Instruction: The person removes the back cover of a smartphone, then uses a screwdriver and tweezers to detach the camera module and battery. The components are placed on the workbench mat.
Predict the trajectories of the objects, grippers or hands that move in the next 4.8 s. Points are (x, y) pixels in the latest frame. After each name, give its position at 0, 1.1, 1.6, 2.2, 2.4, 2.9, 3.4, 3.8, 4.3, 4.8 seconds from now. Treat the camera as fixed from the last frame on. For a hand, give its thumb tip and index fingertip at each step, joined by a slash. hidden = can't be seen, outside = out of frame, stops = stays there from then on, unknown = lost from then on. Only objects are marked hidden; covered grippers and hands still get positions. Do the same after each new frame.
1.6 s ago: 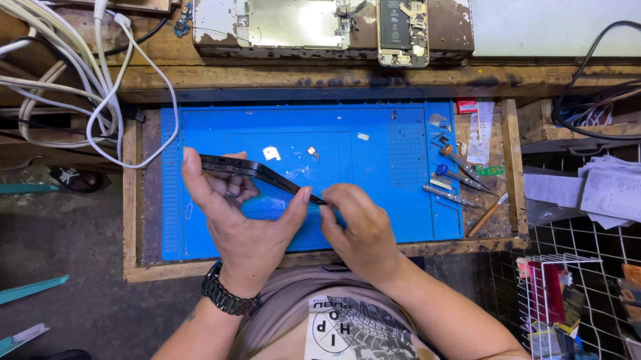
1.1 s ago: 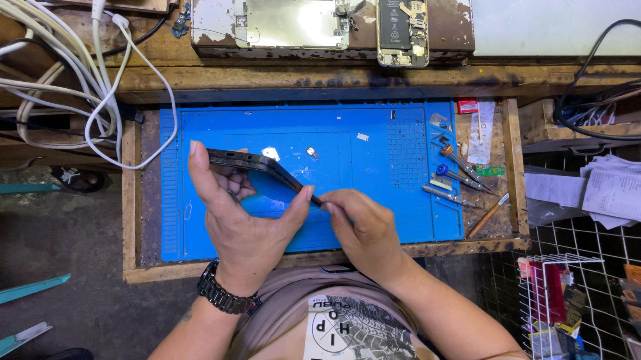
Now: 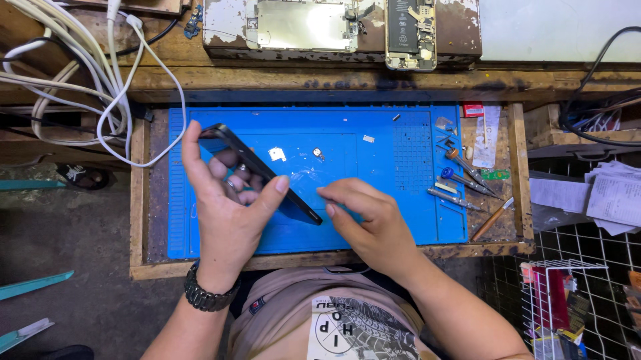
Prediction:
smartphone body with battery: (258, 174) (258, 188) (256, 193) (295, 211) (299, 213) (307, 233) (254, 227) (224, 243) (239, 241) (269, 242)
dark phone back cover: (263, 170) (264, 183) (263, 194) (309, 204) (312, 204) (334, 202) (333, 180) (302, 134) (221, 152) (221, 151)
left hand: (282, 183)/(195, 126) (301, 208)/(213, 149) (296, 213)/(215, 156) (320, 227)/(266, 175) (320, 228)/(271, 178) (331, 255)/(296, 219) (288, 252)/(220, 217) (253, 269)/(172, 238) (260, 269)/(186, 225) (300, 256)/(266, 246)
right hand: (329, 208)/(319, 192) (309, 221)/(288, 185) (313, 229)/(293, 197) (337, 227)/(323, 196) (341, 228)/(328, 199) (363, 230)/(361, 203) (383, 198)/(384, 170) (362, 138)/(370, 97) (271, 134)/(273, 100) (346, 209)/(345, 191)

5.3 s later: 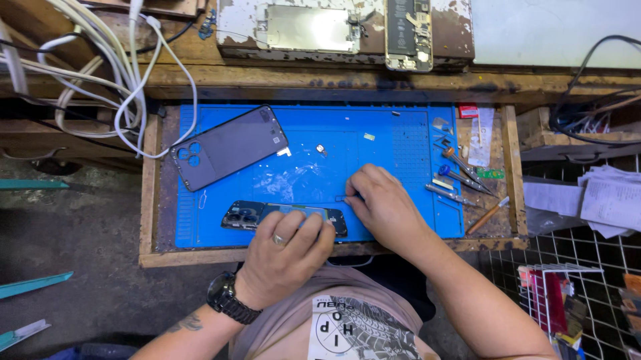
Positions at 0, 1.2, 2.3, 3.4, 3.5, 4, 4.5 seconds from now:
smartphone body with battery: (284, 219) (305, 203) (310, 200) (315, 199) stops
silver precision screwdriver: (451, 196) hidden (450, 193) (395, 189) stops
small SIM card tray: (344, 198) (428, 184) hidden hidden hidden hidden hidden
left hand: (322, 241)/(328, 225) (338, 236)/(346, 216) (286, 233)/(278, 193) (284, 230)/(278, 191) (283, 229)/(274, 189) (283, 229)/(272, 190) (283, 230)/(272, 194)
right hand: (348, 201)/(351, 191) (431, 179)/(432, 171) (455, 203)/(457, 193) (386, 199)/(414, 179) stops

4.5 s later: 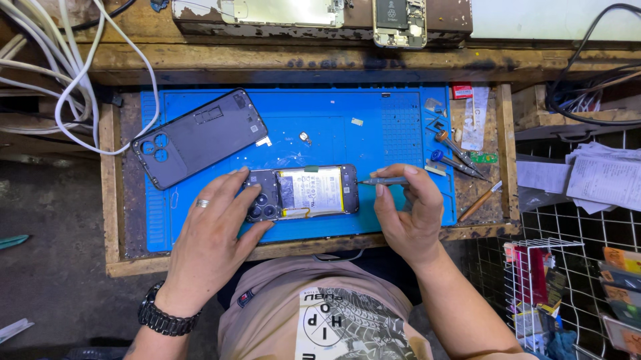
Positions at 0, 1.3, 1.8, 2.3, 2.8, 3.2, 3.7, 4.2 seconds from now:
silver precision screwdriver: (387, 181) (381, 180) (384, 182) (385, 184) (373, 183) (371, 182) (382, 185) (401, 182)
left hand: (268, 225)/(254, 188) (267, 230)/(252, 186) (288, 211)/(283, 182) (338, 203)/(339, 185) (293, 205)/(289, 186) (266, 209)/(261, 186) (325, 199)/(326, 185) (352, 186)/(346, 184)
right hand: (379, 188)/(409, 170) (378, 182)/(388, 165) (378, 189)/(399, 168) (379, 190)/(404, 169) (371, 190)/(377, 174) (367, 190)/(372, 171) (372, 192)/(387, 168) (390, 187)/(427, 167)

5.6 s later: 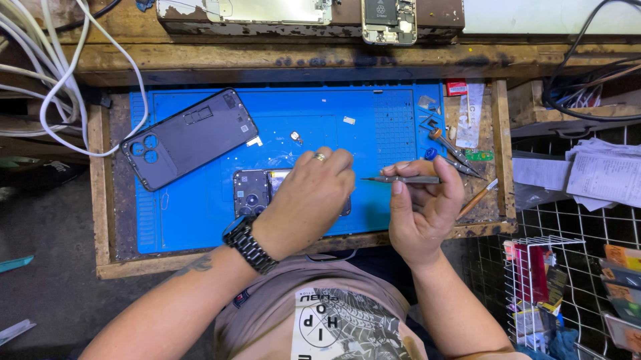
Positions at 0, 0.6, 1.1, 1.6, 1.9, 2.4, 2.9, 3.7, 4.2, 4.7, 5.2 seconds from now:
silver precision screwdriver: (407, 179) (384, 185) (367, 186) (359, 185) (359, 183) (358, 184) (362, 183) (425, 177) (443, 182) (432, 187) (430, 186)
left hand: (341, 193)/(340, 190) (318, 191)/(322, 188) (299, 200)/(297, 190) (257, 235)/(244, 182) (254, 232)/(240, 179) (257, 228)/(245, 180) (337, 191)/(337, 181) (353, 185)/(347, 184) (346, 177)/(336, 179) (342, 187)/(339, 187) (348, 191)/(340, 192)
right hand: (396, 184)/(438, 159) (374, 191)/(403, 166) (371, 192)/(372, 182) (357, 192)/(377, 188) (359, 192)/(372, 182) (370, 199)/(386, 190) (366, 192)/(385, 184) (426, 186)/(435, 170) (442, 191)/(451, 179) (429, 193)/(439, 183) (427, 194)/(436, 184)

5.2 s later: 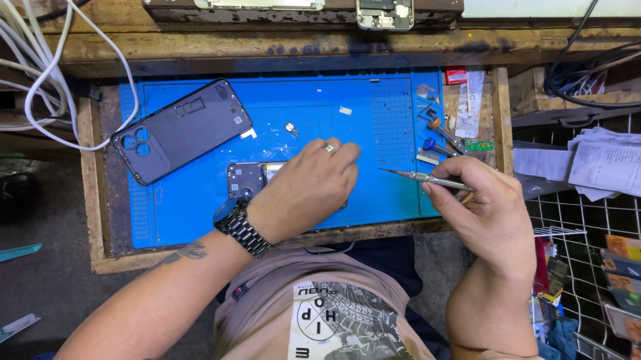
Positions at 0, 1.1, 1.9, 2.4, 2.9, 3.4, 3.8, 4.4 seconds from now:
smartphone body with battery: (285, 187) (291, 187) (309, 189) stops
silver precision screwdriver: (429, 178) (408, 188) (314, 199) (298, 207) (291, 190) (291, 199) (291, 197) (315, 196)
left hand: (345, 183)/(337, 185) (250, 229)/(242, 181) (273, 223)/(260, 163) (272, 223)/(258, 162) (272, 223)/(259, 163) (272, 223)/(258, 162) (273, 226)/(260, 188) (275, 216)/(268, 189)
right hand: (426, 186)/(435, 176) (402, 192)/(422, 184) (308, 206)/(320, 187) (296, 221)/(297, 202) (302, 206)/(292, 187) (293, 214)/(283, 195) (297, 212)/(287, 188) (319, 199)/(327, 177)

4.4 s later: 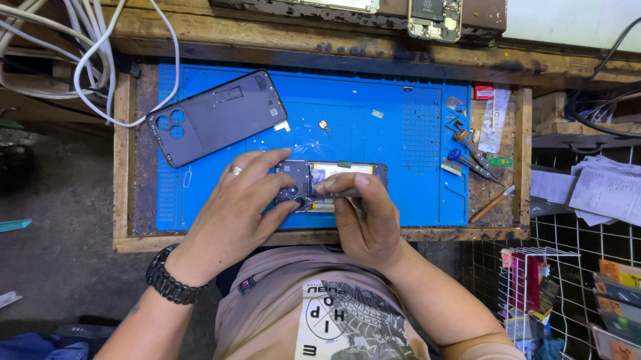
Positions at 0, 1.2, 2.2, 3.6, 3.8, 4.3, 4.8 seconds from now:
silver precision screwdriver: (339, 194) (337, 172) (310, 166) (315, 170) (317, 172) (325, 168) (327, 168)
left hand: (294, 210)/(290, 182) (242, 150)/(238, 138) (272, 174)/(277, 155) (273, 179)/(277, 162) (278, 181)/(280, 164) (287, 183)/(286, 166) (281, 181)/(281, 165)
right hand: (338, 197)/(356, 175) (336, 179)/(355, 151) (311, 173)/(309, 154) (315, 174)/(315, 148) (320, 176)/(322, 151) (326, 173)/(337, 143) (329, 173)/(339, 142)

